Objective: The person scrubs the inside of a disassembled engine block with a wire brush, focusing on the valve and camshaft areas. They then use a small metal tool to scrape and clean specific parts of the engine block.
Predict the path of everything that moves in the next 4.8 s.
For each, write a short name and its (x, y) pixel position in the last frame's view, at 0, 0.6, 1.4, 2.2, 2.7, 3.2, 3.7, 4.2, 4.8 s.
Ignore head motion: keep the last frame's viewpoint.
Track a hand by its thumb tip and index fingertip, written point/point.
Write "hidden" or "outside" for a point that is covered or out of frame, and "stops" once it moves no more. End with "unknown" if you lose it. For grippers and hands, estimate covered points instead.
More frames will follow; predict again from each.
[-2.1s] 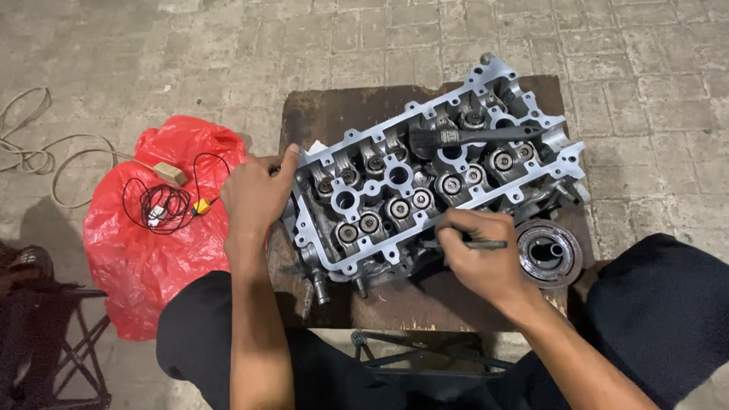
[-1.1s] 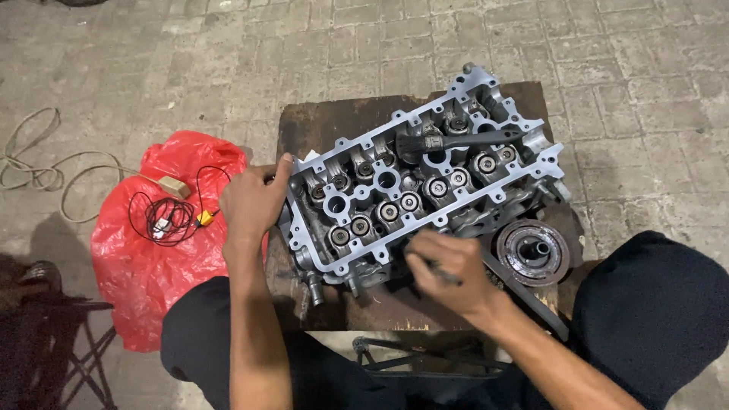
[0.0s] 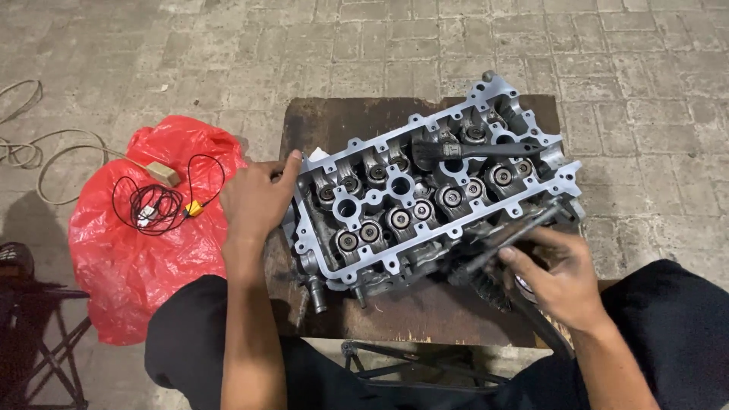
thin metal scraper tool: (513, 239) (489, 257) (483, 258) (446, 282) (510, 249) (447, 254) (441, 256) (472, 242) (479, 247)
right hand: (502, 255)/(494, 242) (469, 268)/(455, 252) (455, 262)/(453, 262) (423, 281)/(422, 279) (475, 259)/(468, 256) (424, 267)/(426, 266) (425, 266)/(423, 267) (444, 249)/(440, 257) (449, 247)/(447, 248)

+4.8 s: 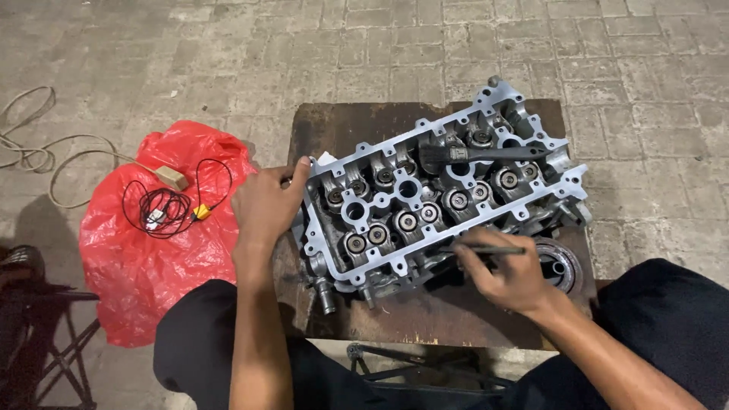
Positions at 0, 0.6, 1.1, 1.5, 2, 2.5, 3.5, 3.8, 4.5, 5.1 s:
thin metal scraper tool: (484, 249) (470, 267) (464, 270) (479, 262) (483, 255) (479, 252) (447, 258) (442, 244) (486, 244) (465, 269)
right hand: (454, 249)/(452, 250) (446, 264)/(446, 260) (431, 267)/(427, 268) (450, 264)/(447, 259) (455, 251)/(452, 248) (454, 247)/(455, 249) (431, 267)/(430, 273) (426, 250)/(441, 268) (461, 246)/(454, 252) (439, 268)/(431, 267)

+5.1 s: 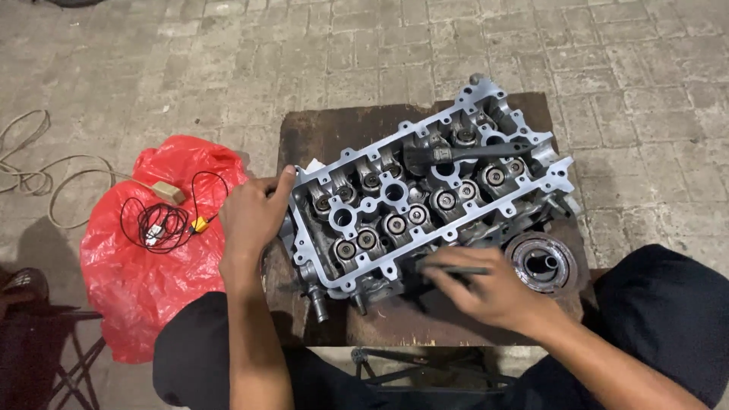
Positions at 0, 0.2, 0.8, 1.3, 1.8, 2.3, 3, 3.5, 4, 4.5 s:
thin metal scraper tool: (456, 270) (472, 252) (473, 270) (451, 267) (444, 297) (444, 287) (448, 271) (455, 269) (479, 277) (489, 338)
left hand: (294, 173)/(291, 194) (294, 172)/(292, 194) (293, 173)/(290, 193) (291, 173)/(287, 194) (294, 173)/(290, 191) (295, 174)/(290, 193) (295, 172)/(290, 193) (295, 173)/(289, 193) (289, 170)/(276, 214) (288, 169)/(280, 210)
right hand: (429, 270)/(422, 270) (453, 250)/(447, 252) (453, 261)/(444, 266) (435, 258)/(414, 257) (422, 283)/(408, 282) (431, 284)/(407, 278) (434, 267)/(414, 265) (442, 264)/(431, 270) (458, 260)/(443, 277) (455, 330)/(453, 318)

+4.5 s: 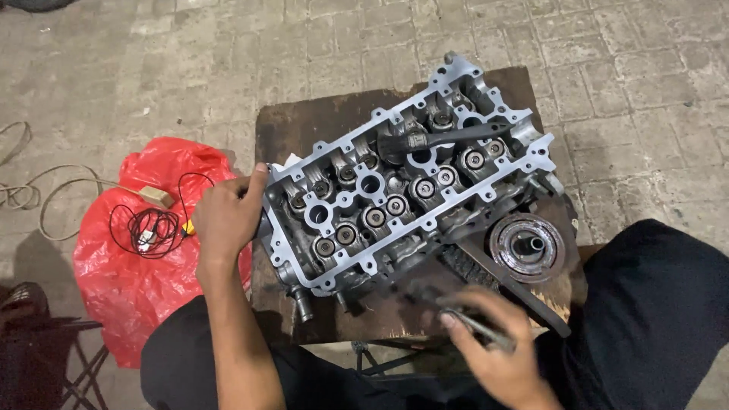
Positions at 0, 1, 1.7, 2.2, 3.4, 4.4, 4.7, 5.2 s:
thin metal scraper tool: (476, 326) (432, 294) (459, 333) (443, 312) (431, 311) (456, 319) (428, 292) (457, 297)
left hand: (262, 166)/(259, 209) (262, 166)/(251, 215) (263, 167)/(254, 214) (261, 167)/(263, 200) (262, 166)/(255, 212) (261, 166)/(264, 195) stops
right hand: (442, 320)/(439, 308) (402, 283)/(396, 273) (434, 317)/(426, 314) (416, 298)/(413, 279) (403, 283)/(410, 304) (437, 302)/(431, 322) (406, 269)/(397, 288) (436, 278)/(429, 296)

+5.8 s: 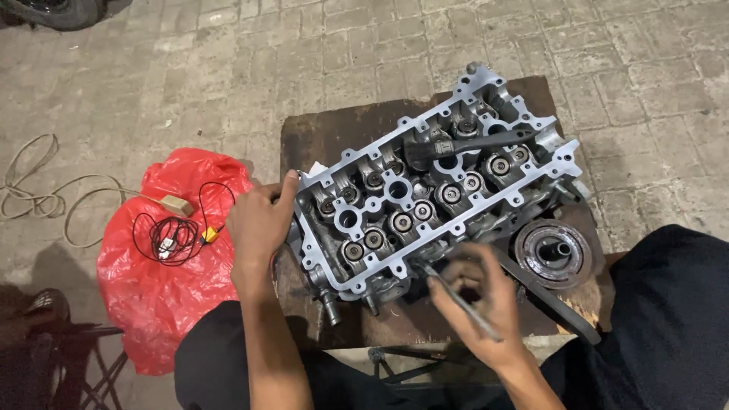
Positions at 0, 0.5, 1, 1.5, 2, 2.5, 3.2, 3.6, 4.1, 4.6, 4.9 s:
thin metal scraper tool: (460, 302) (459, 299) (479, 280) (481, 295) (467, 295) (468, 297) (487, 302) (471, 282) (452, 304) (452, 330) (523, 333)
left hand: (293, 173)/(292, 202) (294, 172)/(291, 209) (294, 172)/(292, 211) (293, 173)/(291, 200) (293, 173)/(288, 216) (295, 172)/(294, 206) (294, 173)/(291, 209) (294, 172)/(293, 201) (291, 173)/(290, 207) (294, 173)/(291, 202) (293, 173)/(292, 195)
right hand: (429, 288)/(446, 260) (441, 279)/(437, 295) (463, 264)/(462, 283) (463, 274)/(454, 289) (448, 279)/(449, 296) (445, 275)/(447, 292) (454, 288)/(434, 304) (451, 277)/(439, 253) (437, 288)/(421, 296) (437, 300)/(440, 315) (505, 324)/(484, 315)

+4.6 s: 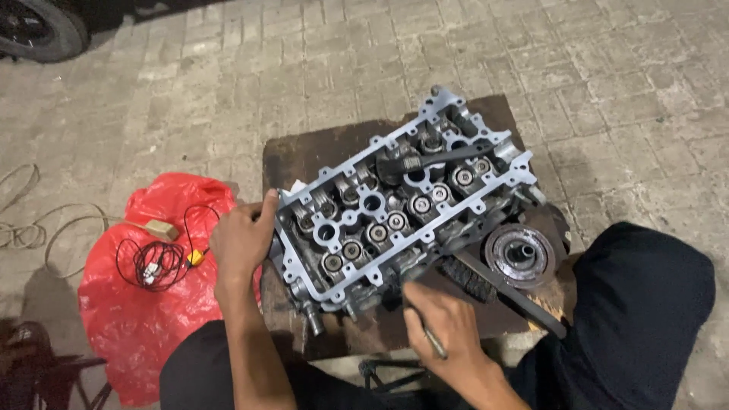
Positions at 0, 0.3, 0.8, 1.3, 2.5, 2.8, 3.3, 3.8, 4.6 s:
thin metal scraper tool: (428, 333) (495, 331) (542, 260) (489, 154) (454, 342) (476, 319) hidden hidden hidden
black-handled paintbrush: (432, 159) (432, 159) (432, 159) (439, 158) (432, 304) (460, 286) (433, 316) (452, 284) (441, 292)
left hand: (273, 191)/(273, 219) (273, 191)/(273, 212) (257, 193)/(266, 203) (261, 191)/(268, 204) (267, 190)/(269, 207) (267, 190)/(271, 211) stops
right hand: (414, 305)/(417, 319) (478, 324)/(458, 316) (524, 252)/(503, 251) (469, 177)/(475, 146) (433, 316)/(430, 296) (458, 293)/(449, 291) (428, 321)/(421, 301) (466, 288)/(457, 278) (440, 292)/(430, 278)

